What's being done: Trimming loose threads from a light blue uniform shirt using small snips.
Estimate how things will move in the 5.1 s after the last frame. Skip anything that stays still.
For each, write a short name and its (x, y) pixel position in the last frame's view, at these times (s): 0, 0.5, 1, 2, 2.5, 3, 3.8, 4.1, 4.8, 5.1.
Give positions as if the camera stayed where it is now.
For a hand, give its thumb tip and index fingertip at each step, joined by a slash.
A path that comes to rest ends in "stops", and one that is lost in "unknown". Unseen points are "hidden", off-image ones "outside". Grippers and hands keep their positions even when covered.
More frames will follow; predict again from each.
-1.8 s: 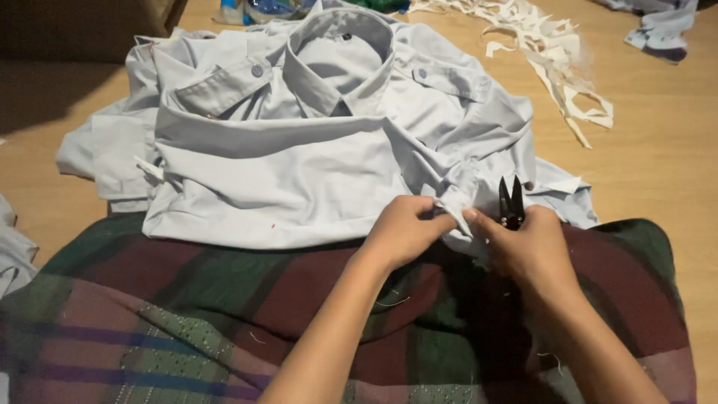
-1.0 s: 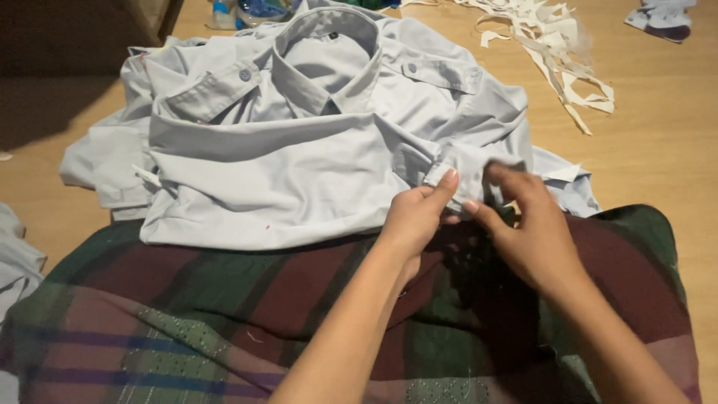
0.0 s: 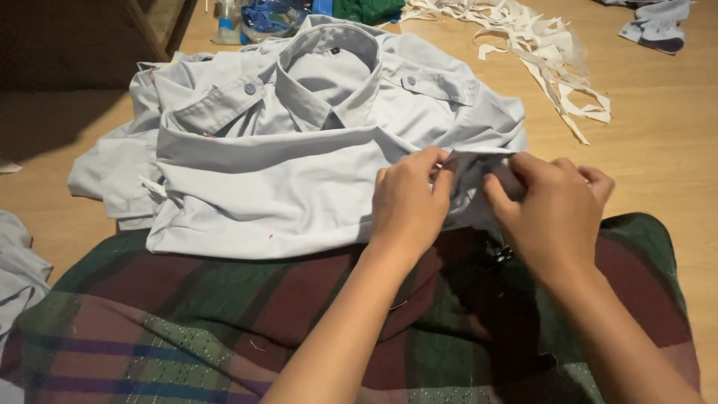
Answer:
light blue uniform shirt: (332, 151) (333, 152) (331, 152) (342, 152) (338, 150) (337, 151) (338, 151) (335, 151) (344, 150) (347, 148)
left hand: (445, 174)/(448, 165) (448, 182)/(456, 180) (470, 189)/(461, 199) (471, 209)/(472, 212) (475, 189)/(474, 187) (476, 200)/(476, 199) (485, 192)/(475, 188) (499, 193)/(492, 188) (507, 179)/(495, 169) (514, 182)/(508, 176)
right hand: (492, 178)/(511, 187) (474, 207)/(488, 191) (478, 212)/(486, 198) (492, 223)/(501, 222) (488, 211)/(497, 204) (485, 210)/(515, 180) (490, 205)/(503, 194) (493, 217)/(524, 218) (492, 206)/(516, 186) (506, 207)/(517, 196)

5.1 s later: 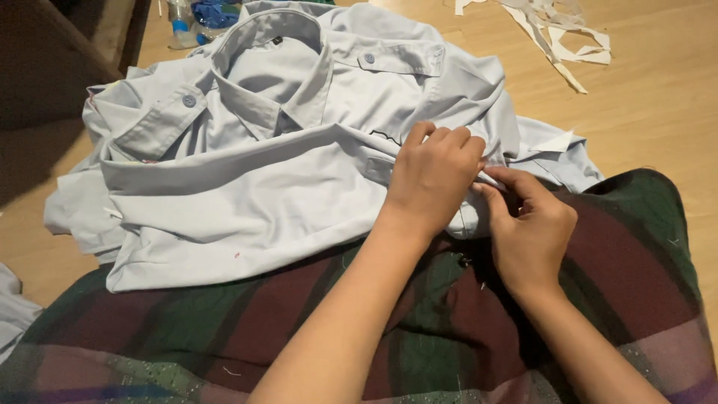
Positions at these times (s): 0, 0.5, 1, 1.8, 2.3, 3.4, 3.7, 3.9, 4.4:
left hand: (481, 157)/(472, 152) (471, 171)/(469, 175) (467, 172)/(473, 176) (451, 188)/(455, 185) (452, 193)/(457, 185) (458, 201)/(463, 173) (459, 193)/(456, 181) (467, 185)/(460, 177) (467, 195)/(482, 189)
right hand: (476, 186)/(484, 173) (475, 189)/(480, 196) (473, 193)/(486, 202) (460, 204)/(470, 209) (463, 207)/(477, 181) (484, 196)/(483, 188) (477, 197)/(481, 188) (480, 186)/(479, 178) (489, 187)/(471, 187)

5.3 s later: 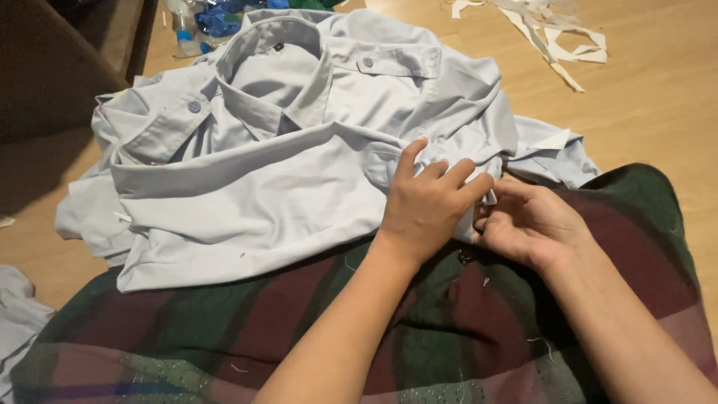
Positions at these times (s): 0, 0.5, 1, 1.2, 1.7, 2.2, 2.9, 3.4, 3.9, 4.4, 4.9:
small black thread snips: (467, 256) (467, 256) (467, 256) (467, 256) (467, 256) (467, 256) (467, 256) (467, 256) (467, 256) (490, 186) (550, 116)
left hand: (467, 170)/(477, 179) (434, 196)/(435, 138) (454, 164)/(461, 160) (474, 163)/(484, 172) (359, 229)/(330, 153) (314, 247)/(279, 160) (308, 248)/(272, 161) (309, 249)/(273, 162) (308, 242)/(275, 163) (434, 146)/(430, 134) (476, 142)/(474, 143)
right hand: (490, 177)/(478, 184) (471, 185)/(483, 203) (489, 170)/(478, 183) (517, 173)/(506, 177) (521, 110)/(520, 121) (494, 108)/(520, 71) (475, 161)/(477, 142) (499, 146)/(493, 149) (515, 197)/(495, 201) (489, 196)/(480, 199) (535, 137)/(541, 117)

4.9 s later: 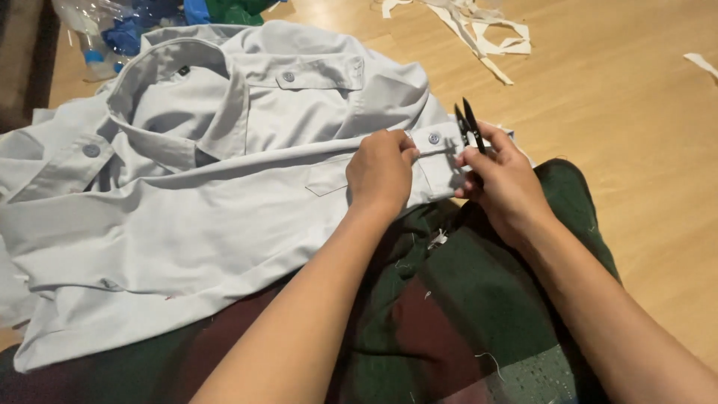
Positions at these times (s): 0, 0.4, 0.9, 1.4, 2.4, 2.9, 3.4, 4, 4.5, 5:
light blue uniform shirt: (230, 189) (229, 186) (227, 184) (227, 185) (246, 179) (202, 193) (221, 197) (196, 203) (186, 204) (206, 195)
small black thread snips: (471, 132) (437, 159) (427, 155) (428, 157) (511, 146) (370, 132) (255, 237) (160, 239) (175, 211) (170, 209)
left hand: (412, 155)/(411, 156) (403, 151)/(406, 152) (406, 156)/(409, 156) (404, 157)/(407, 158) (427, 275)/(431, 242) (369, 212)/(359, 216) (153, 258)/(162, 258) (129, 275)/(108, 281) (100, 293)/(111, 295) (143, 223)/(133, 213)
right hand: (467, 148)/(472, 125) (440, 177)/(441, 154) (438, 169)/(432, 155) (439, 170)/(431, 158) (475, 157)/(499, 160) (373, 109)/(368, 122) (267, 278)/(285, 234) (208, 239)/(213, 223) (213, 228)/(227, 209) (181, 221)/(219, 209)

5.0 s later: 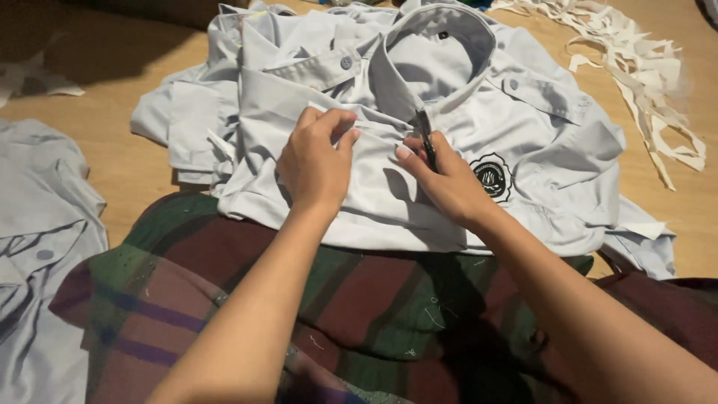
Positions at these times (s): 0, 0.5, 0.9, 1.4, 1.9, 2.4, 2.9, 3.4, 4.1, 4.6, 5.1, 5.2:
light blue uniform shirt: (420, 141) (422, 144) (417, 140) (422, 142) (422, 142) (422, 140) (423, 140) (425, 147) (432, 155) stops
small black thread snips: (427, 141) (413, 129) (407, 133) (369, 134) (357, 131) (367, 129) (419, 115) (517, 184) (616, 254) (632, 251) (650, 249) (631, 261)
left hand: (354, 138)/(352, 125) (337, 123)/(335, 126) (349, 135)/(347, 133) (339, 121)/(341, 122) (333, 115)/(337, 120) (328, 113)/(334, 119) (355, 144)/(341, 116) (333, 114)/(327, 123) (553, 213)/(541, 168) (589, 212)/(584, 208) (652, 238)/(648, 230) (675, 264)/(672, 254)
right hand: (394, 153)/(410, 159) (401, 129)/(409, 148) (389, 137)/(410, 140) (371, 149)/(375, 131) (356, 145)/(360, 130) (364, 142)/(370, 132) (400, 119)/(419, 108) (609, 216)/(595, 223) (663, 239)/(651, 240) (695, 228)/(663, 232) outside/(670, 245) (692, 247)/(649, 250)

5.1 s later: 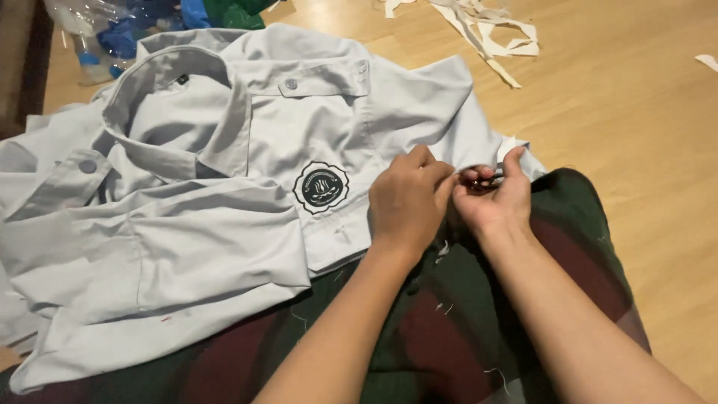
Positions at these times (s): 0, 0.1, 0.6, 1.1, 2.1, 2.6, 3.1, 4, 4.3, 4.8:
light blue uniform shirt: (236, 200) (241, 199) (207, 217) (209, 223) (206, 216) (195, 220) (188, 228) (232, 208) (225, 210) (220, 215)
small black thread snips: (485, 177) (486, 190) hidden hidden (384, 223) (367, 208) (247, 263) (312, 247) stops
left hand: (454, 182)/(448, 176) (468, 202)/(459, 196) (179, 158)/(214, 148) (347, 214)/(322, 164) (31, 305)/(38, 272) outside outside (175, 279)/(174, 260) (138, 265)/(135, 259) outside
right hand: (531, 146)/(497, 166) (519, 156)/(495, 173) (338, 248)/(309, 237) (326, 296)/(317, 293) (390, 236)/(373, 221) (380, 223)/(381, 211) (268, 272)/(203, 231) (333, 248)/(275, 222) stops

